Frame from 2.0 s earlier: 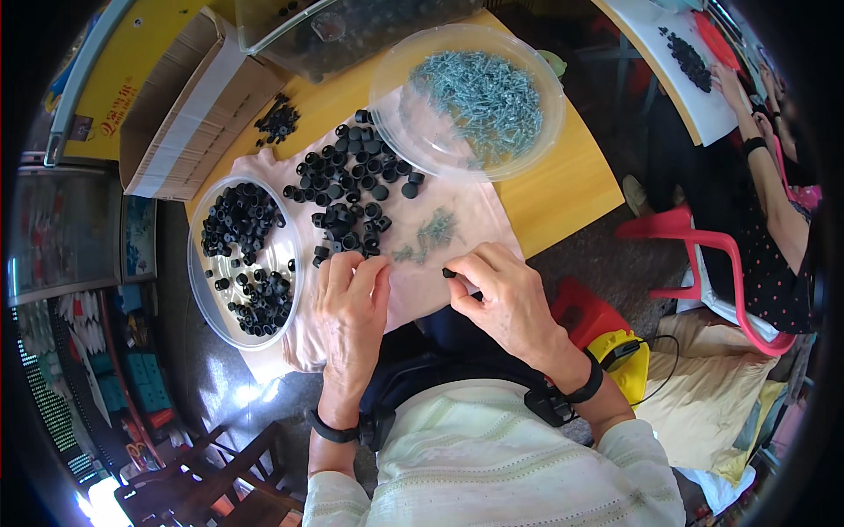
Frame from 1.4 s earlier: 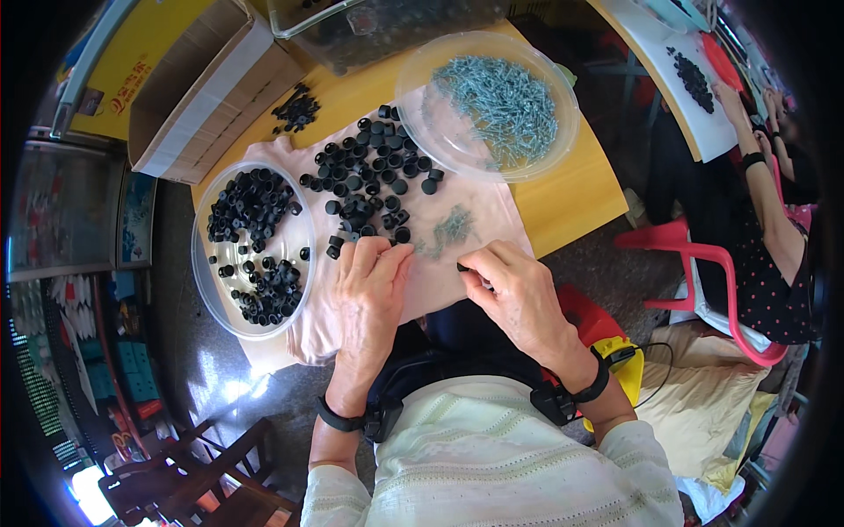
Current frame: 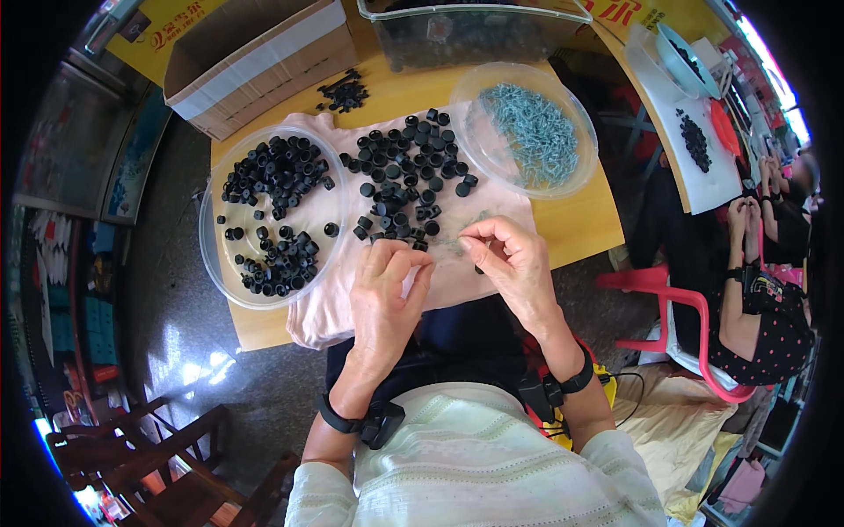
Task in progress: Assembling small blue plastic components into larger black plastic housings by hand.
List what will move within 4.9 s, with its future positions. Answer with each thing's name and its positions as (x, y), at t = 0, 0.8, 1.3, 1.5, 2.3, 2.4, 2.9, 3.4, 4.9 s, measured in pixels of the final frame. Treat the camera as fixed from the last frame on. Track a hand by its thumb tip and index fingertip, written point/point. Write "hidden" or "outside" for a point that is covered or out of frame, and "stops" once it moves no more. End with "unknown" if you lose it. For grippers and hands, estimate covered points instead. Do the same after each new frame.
small black plastic insert: (479, 270) (479, 270) (479, 270) (479, 270) (477, 303) (473, 307) (459, 318) (453, 307) (439, 280)
tiny bluish metal spring: hidden hidden (426, 311) (444, 310) (464, 308) (463, 312) hidden hidden (426, 285)
left hand: (429, 267)/(423, 258) (417, 280)/(413, 272) (436, 313)/(432, 305) (441, 315)/(441, 306) (453, 323)/(450, 310) (452, 325)/(450, 311) (438, 335)/(447, 322) (436, 321)/(439, 306) (402, 298)/(388, 271)
right hand: (466, 247)/(468, 241) (462, 271)/(462, 267) (497, 282)/(499, 268) (495, 277)/(496, 259) (492, 306)/(473, 290) (489, 310)/(471, 296) (469, 325)/(460, 308) (462, 315)/(453, 298) (451, 289)/(440, 271)

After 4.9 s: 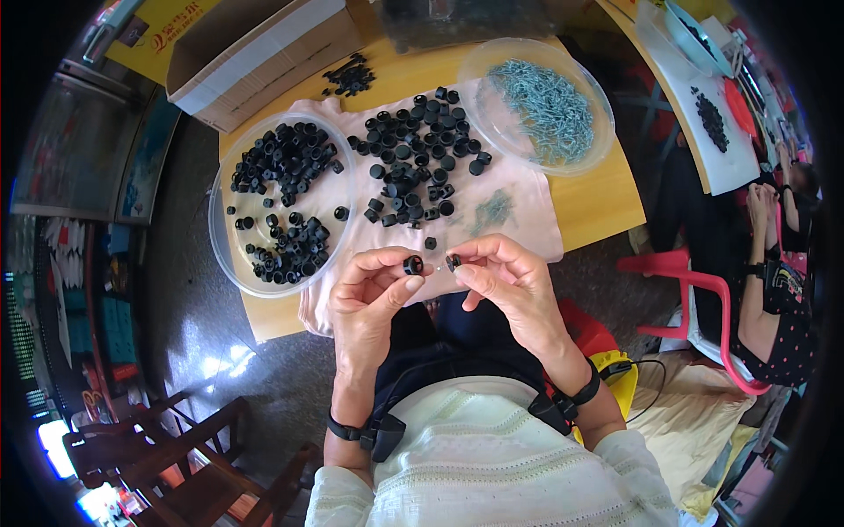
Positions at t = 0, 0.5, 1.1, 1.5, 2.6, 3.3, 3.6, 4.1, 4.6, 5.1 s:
small black plastic insert: (454, 262) (450, 279) (468, 273) (448, 285) (450, 292) (454, 285) (456, 285) (460, 230) hidden hidden
black plastic housing cap: (413, 265) (419, 286) (440, 289) (431, 288) (439, 293) (449, 288) (452, 288) (459, 231) hidden hidden
tiny bluish metal spring: (440, 267) (438, 282) (457, 277) (439, 288) hidden hidden hidden hidden hidden hidden
left hand: (416, 282)/(401, 254) (416, 298)/(407, 270) (435, 302)/(429, 280) (424, 303)/(419, 278) (437, 308)/(428, 282) (444, 303)/(437, 286) (447, 304)/(442, 288) (436, 270)/(425, 247) (436, 273)/(426, 254) (428, 256)/(422, 245)
right hand: (466, 272)/(454, 253) (463, 292)/(451, 267) (481, 281)/(466, 258) (459, 300)/(456, 273) (460, 306)/(458, 280) (463, 304)/(460, 270) (464, 300)/(460, 270) (471, 241)/(470, 208) outside (469, 240)/(463, 229)

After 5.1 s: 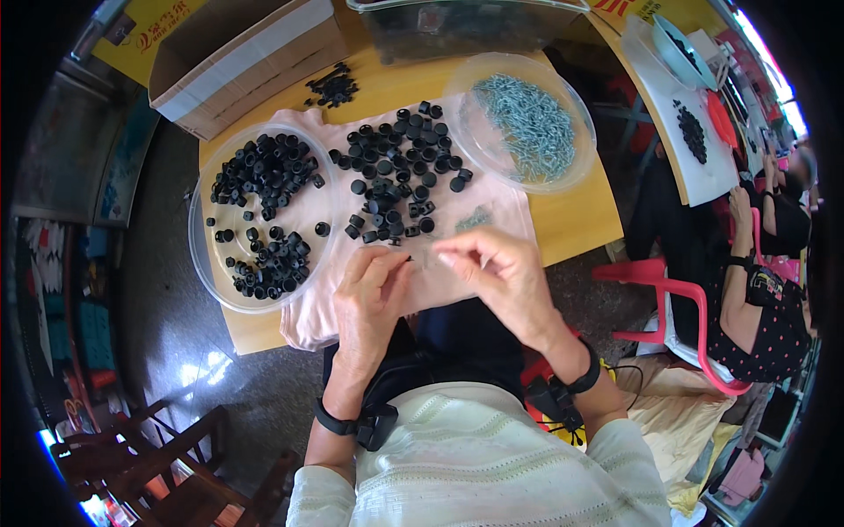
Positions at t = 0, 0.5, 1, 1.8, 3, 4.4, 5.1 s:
small black plastic insert: (409, 258) (449, 306) (465, 283) (448, 293) (437, 293) (444, 335) (432, 332)
black plastic housing cap: hidden hidden hidden hidden hidden (415, 299) (398, 312)
tiny bluish metal spring: hidden hidden hidden (429, 296) (431, 294) (427, 326) (414, 317)
left hand: (409, 271)/(403, 259) (427, 305)/(428, 287) (413, 278)/(412, 267) (419, 299)/(419, 284) (423, 302)/(423, 292) (410, 310)/(401, 294) (389, 326)/(386, 297)
right hand: (451, 257)/(446, 246) (454, 294)/(436, 296) (464, 291)/(454, 276) (464, 294)/(443, 278) (454, 292)/(441, 279) (444, 337)/(445, 309) (428, 334)/(434, 309)

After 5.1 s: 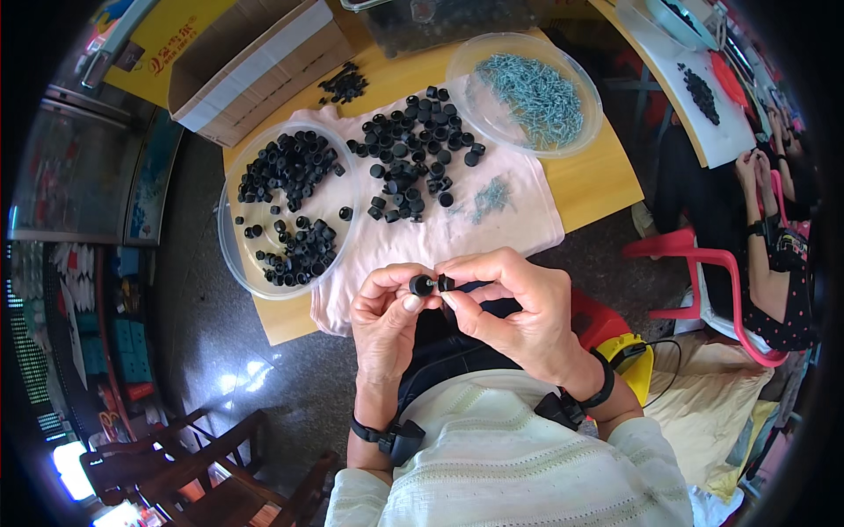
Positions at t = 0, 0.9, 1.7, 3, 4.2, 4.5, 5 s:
small black plastic insert: (446, 283) (447, 281) (452, 277) (458, 263) hidden hidden hidden
black plastic housing cap: (421, 285) (436, 283) (447, 281) (456, 266) hidden hidden hidden
small black plastic insert: hidden hidden hidden hidden hidden (429, 235) (478, 262)
left hand: (413, 298)/(408, 271) (434, 300)/(422, 275) (445, 297)/(436, 274) (458, 283)/(445, 269) (423, 236)/(412, 230) (428, 247)/(416, 233) (470, 276)/(472, 257)
right hand: (450, 301)/(453, 273) (460, 294)/(457, 270) (469, 285)/(463, 265) (471, 277)/(465, 246) outside (455, 212)/(445, 200) (485, 267)/(476, 259)

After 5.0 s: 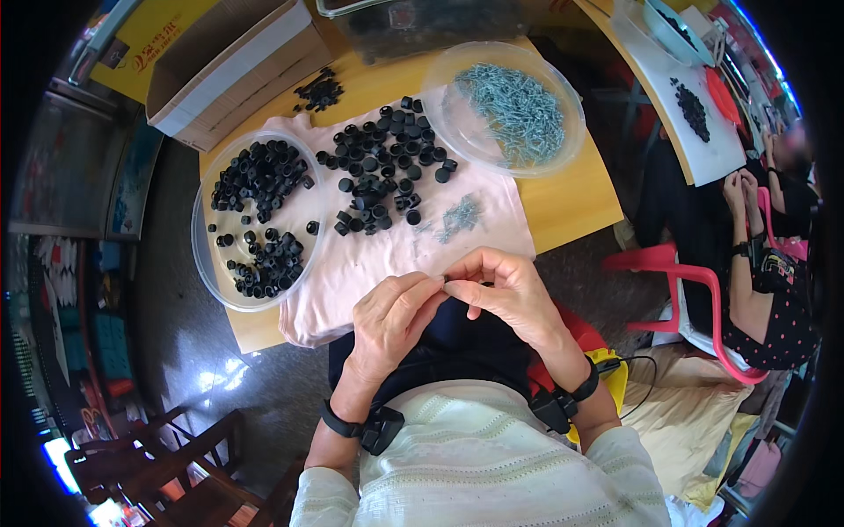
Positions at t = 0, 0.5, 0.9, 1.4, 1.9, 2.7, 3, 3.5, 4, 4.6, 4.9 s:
small black plastic insert: (444, 281) (454, 265) (438, 273) (419, 294) (411, 287) (445, 258) (451, 255) (448, 267) (441, 284) (432, 282) (436, 274)
black plastic housing cap: (413, 217) (413, 217) (413, 217) (413, 217) (413, 217) (413, 217) (413, 222) (423, 284) (402, 293) stops
tiny bluish metal spring: hidden hidden (410, 267) (407, 298) (417, 282) (433, 258) (439, 255) (438, 271) (429, 287) (419, 284) (424, 276)
left hand: (437, 294)/(437, 277) (415, 260)/(409, 250) (402, 274)/(398, 259) (396, 307)/(391, 294) (399, 300)/(397, 290) (420, 238)/(408, 221) (413, 239)/(404, 224) (427, 301)/(413, 269) (411, 306)/(390, 278) (404, 299)/(396, 274) (404, 298)/(400, 277)
right hand: (451, 286)/(443, 277) (464, 270)/(452, 256) (450, 276)/(437, 267) (431, 295)/(417, 290) (424, 289)/(413, 279) (455, 267)/(447, 250) (459, 264)/(452, 247) (463, 273)/(447, 259) (453, 289)/(440, 273) (442, 293)/(434, 271) (447, 284)/(438, 263)

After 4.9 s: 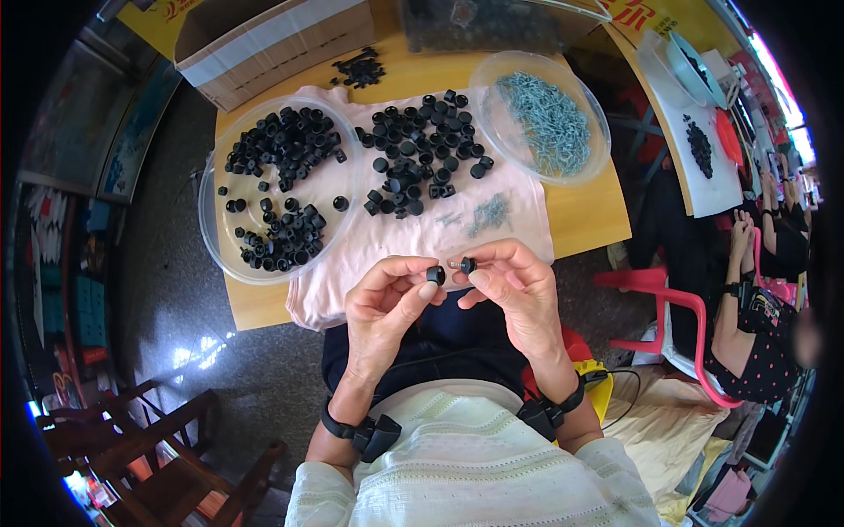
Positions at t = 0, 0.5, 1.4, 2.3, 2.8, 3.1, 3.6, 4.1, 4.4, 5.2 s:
small black plastic insert: (468, 265) (460, 273) (453, 273) (443, 276) (449, 283) (448, 282) (448, 279) (446, 272) (448, 272) (534, 146)
black plastic housing cap: (435, 274) (434, 275) (426, 271) (434, 276) (439, 280) (441, 279) (444, 277) (443, 273) (446, 275) (534, 143)
left hand: (430, 287)/(426, 265) (425, 286)/(428, 262) (408, 279)/(422, 256) (420, 285)/(426, 262) (427, 291)/(432, 268) (428, 292)/(432, 268) (433, 292)/(433, 268) (436, 289)/(430, 270) (440, 292)/(433, 275) (415, 247)/(408, 222)
right hand: (479, 276)/(470, 254) (468, 287)/(463, 262) (458, 289)/(462, 263) (459, 291)/(456, 270) (458, 294)/(459, 274) (460, 294)/(461, 273) (463, 292)/(461, 270) (455, 294)/(457, 257) (457, 289)/(457, 255) (528, 167)/(534, 133)

